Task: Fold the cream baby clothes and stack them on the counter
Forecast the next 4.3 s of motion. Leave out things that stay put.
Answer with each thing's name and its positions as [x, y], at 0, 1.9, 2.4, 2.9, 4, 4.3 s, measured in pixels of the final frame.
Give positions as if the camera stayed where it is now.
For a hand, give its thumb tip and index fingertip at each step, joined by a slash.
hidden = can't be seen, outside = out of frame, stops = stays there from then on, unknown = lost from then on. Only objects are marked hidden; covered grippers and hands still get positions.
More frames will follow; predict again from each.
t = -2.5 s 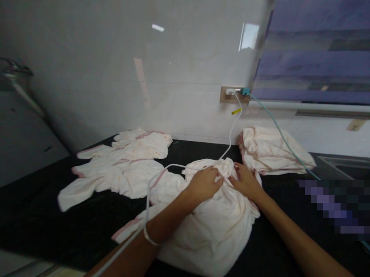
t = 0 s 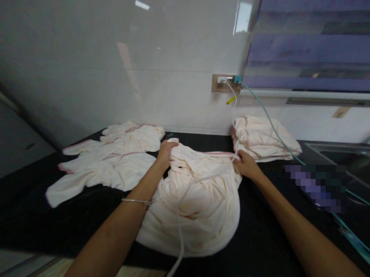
cream baby garment with pink trim: [195, 200] [224, 196] [212, 164] [210, 159] [204, 199] [198, 198]
left hand: [179, 144]/[175, 142] [199, 207]/[199, 205] [195, 148]/[188, 154] [182, 146]/[175, 139] [206, 170]/[204, 161] [193, 160]/[183, 149]
right hand: [234, 159]/[236, 160] [238, 154]/[239, 159] [253, 148]/[243, 151] unknown

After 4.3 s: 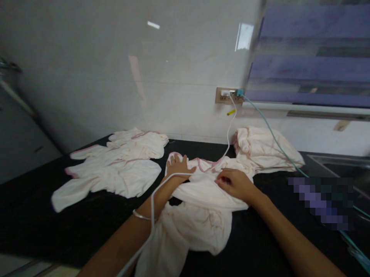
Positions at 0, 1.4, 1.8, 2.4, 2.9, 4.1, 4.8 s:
cream baby garment with pink trim: [199, 208] [197, 203] [202, 212] [203, 211] [201, 210] [200, 238] [202, 270]
left hand: [195, 168]/[185, 157] [210, 177]/[215, 168] [214, 197]/[213, 201] [202, 171]/[199, 170] [211, 180]/[205, 166] [203, 203]/[199, 183] [261, 214]/[260, 214]
right hand: [218, 182]/[219, 183] [233, 170]/[240, 154] [233, 168]/[236, 160] [232, 166]/[234, 176] [220, 187]/[217, 174] [234, 210]/[231, 198] [228, 245]/[229, 226]

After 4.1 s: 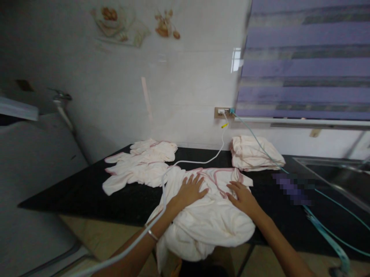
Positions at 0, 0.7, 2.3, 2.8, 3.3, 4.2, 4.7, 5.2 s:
cream baby garment with pink trim: [205, 215] [207, 226] [220, 216] [213, 208] [232, 220] [213, 198] [217, 202] [216, 200]
left hand: [207, 191]/[203, 179] [243, 188]/[244, 191] [218, 196]/[217, 168] [203, 179]/[204, 163] [228, 185]/[224, 183] [191, 154]/[187, 153] [214, 172]/[209, 167] [203, 164]/[195, 166]
right hand: [229, 195]/[227, 187] [224, 213]/[225, 203] [241, 251]/[242, 225] [238, 199]/[235, 202] [227, 173]/[225, 174] [240, 160]/[242, 158] [220, 175]/[221, 168] [232, 173]/[228, 169]

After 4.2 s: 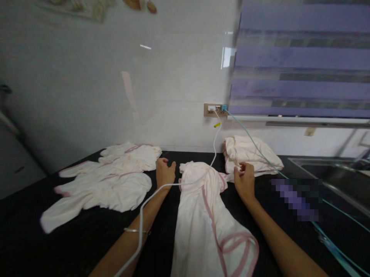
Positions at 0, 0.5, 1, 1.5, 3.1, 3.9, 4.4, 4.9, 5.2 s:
cream baby garment with pink trim: [205, 219] [210, 225] [209, 221] [210, 223] [213, 219] [217, 229] [216, 233] [218, 229] [219, 228]
left hand: [176, 162]/[171, 161] [205, 184]/[200, 178] [192, 175]/[183, 176] [188, 180]/[190, 172] [149, 159]/[143, 159] [223, 252]/[206, 246] [203, 191]/[198, 193] [201, 180]/[201, 174] [221, 205]/[227, 193]
right hand: [237, 168]/[239, 165] [212, 188]/[214, 178] [227, 184]/[223, 179] [221, 178]/[225, 183] [258, 168]/[257, 168] [235, 176]/[230, 175] [220, 184]/[219, 183] [254, 166]/[256, 169] [251, 166]/[254, 166]

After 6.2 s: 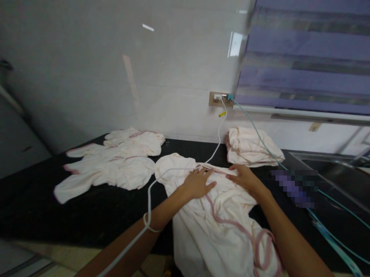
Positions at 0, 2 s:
left hand: [217, 184]/[214, 171] [207, 179]/[204, 168]
right hand: [228, 176]/[229, 170] [319, 173]/[313, 165]

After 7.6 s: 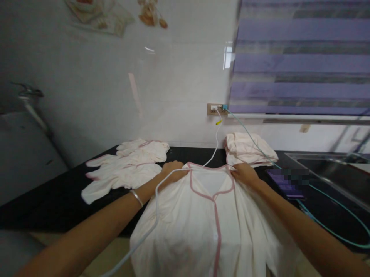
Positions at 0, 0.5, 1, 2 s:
right hand: [230, 172]/[234, 173] [224, 169]/[226, 165] [226, 169]/[227, 170] [230, 174]/[225, 168]

